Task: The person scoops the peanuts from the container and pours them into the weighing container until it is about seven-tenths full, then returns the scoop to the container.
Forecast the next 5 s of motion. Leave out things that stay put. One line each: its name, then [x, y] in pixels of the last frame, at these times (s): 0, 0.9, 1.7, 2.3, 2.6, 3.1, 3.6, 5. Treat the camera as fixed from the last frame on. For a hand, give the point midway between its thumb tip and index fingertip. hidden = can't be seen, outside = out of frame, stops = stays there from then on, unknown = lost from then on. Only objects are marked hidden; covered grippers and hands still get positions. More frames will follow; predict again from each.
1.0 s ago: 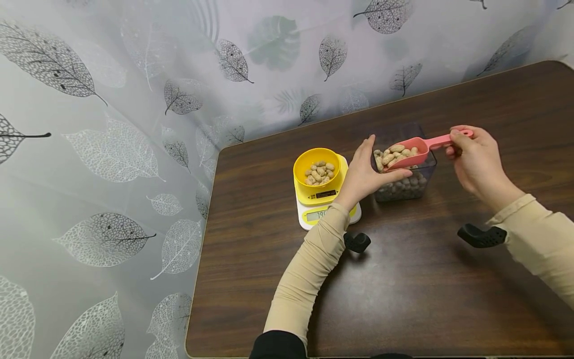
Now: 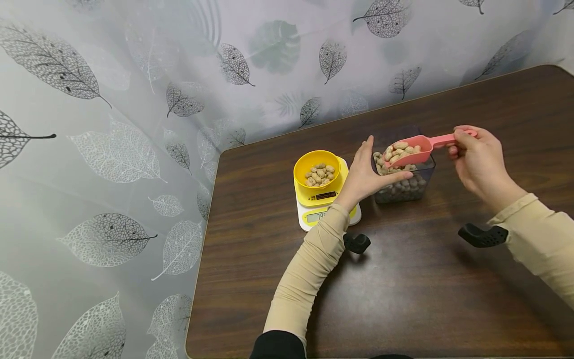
pink plastic scoop: [426, 146] [380, 125] [344, 141] [346, 143] [348, 144] [355, 137] [404, 111] [413, 143]
scoopful of peanuts: [402, 152] [358, 133] [330, 150] [318, 173] [318, 173] hidden hidden hidden
left hand: [392, 151] [352, 138] [317, 160] unknown
right hand: [457, 129] [409, 105] [366, 119] [360, 122] [363, 122] [373, 113] [432, 82] [419, 120]

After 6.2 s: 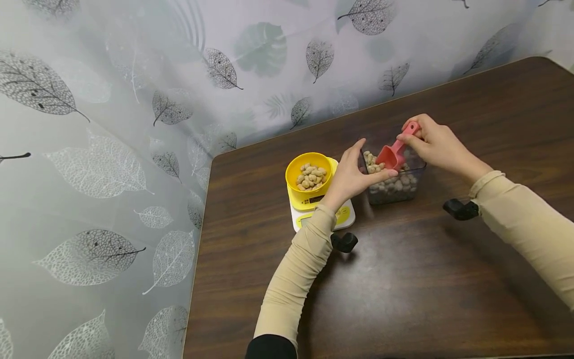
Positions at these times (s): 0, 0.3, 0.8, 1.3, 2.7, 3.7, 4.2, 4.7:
pink plastic scoop: [396, 151] [397, 152] [394, 153] [394, 150] [402, 147] [411, 142] [414, 142] [413, 138]
scoopful of peanuts: hidden hidden hidden hidden [382, 159] [388, 151] [388, 150] [386, 146]
right hand: [406, 134] [407, 133] [408, 136] [407, 131] [424, 127] [441, 126] [444, 127] [444, 122]

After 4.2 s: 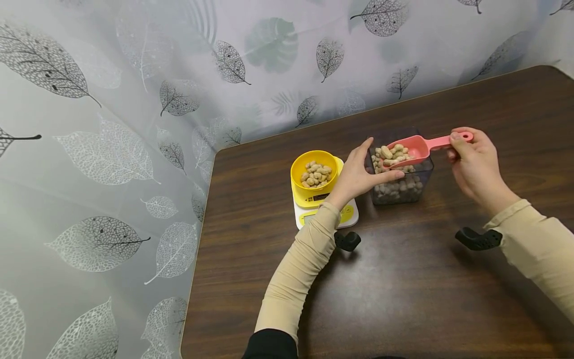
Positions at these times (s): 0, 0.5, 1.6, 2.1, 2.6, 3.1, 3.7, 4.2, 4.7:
pink plastic scoop: [423, 147] [422, 142] [364, 124] [345, 133] [341, 139] [338, 144] [340, 143] [350, 126] [397, 113]
scoopful of peanuts: [396, 154] [394, 150] [340, 134] [324, 144] [321, 151] [314, 172] [314, 172] hidden hidden
left hand: [389, 153] [386, 151] [336, 135] [316, 152] [315, 164] [315, 165] [315, 165] [318, 148] [354, 141]
right hand: [455, 133] [454, 128] [394, 106] [371, 113] [364, 119] [353, 124] [356, 122] [372, 102] [428, 87]

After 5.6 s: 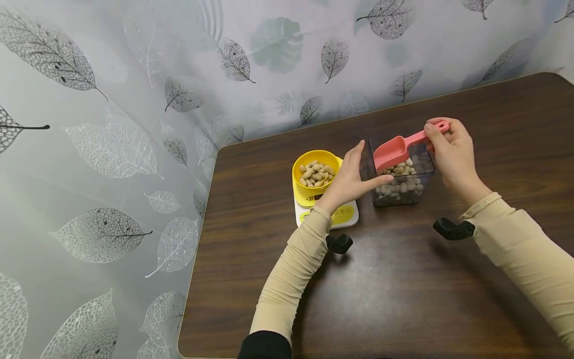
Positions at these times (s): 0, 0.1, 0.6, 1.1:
right hand: [430, 125] [426, 127] [416, 133] [422, 135]

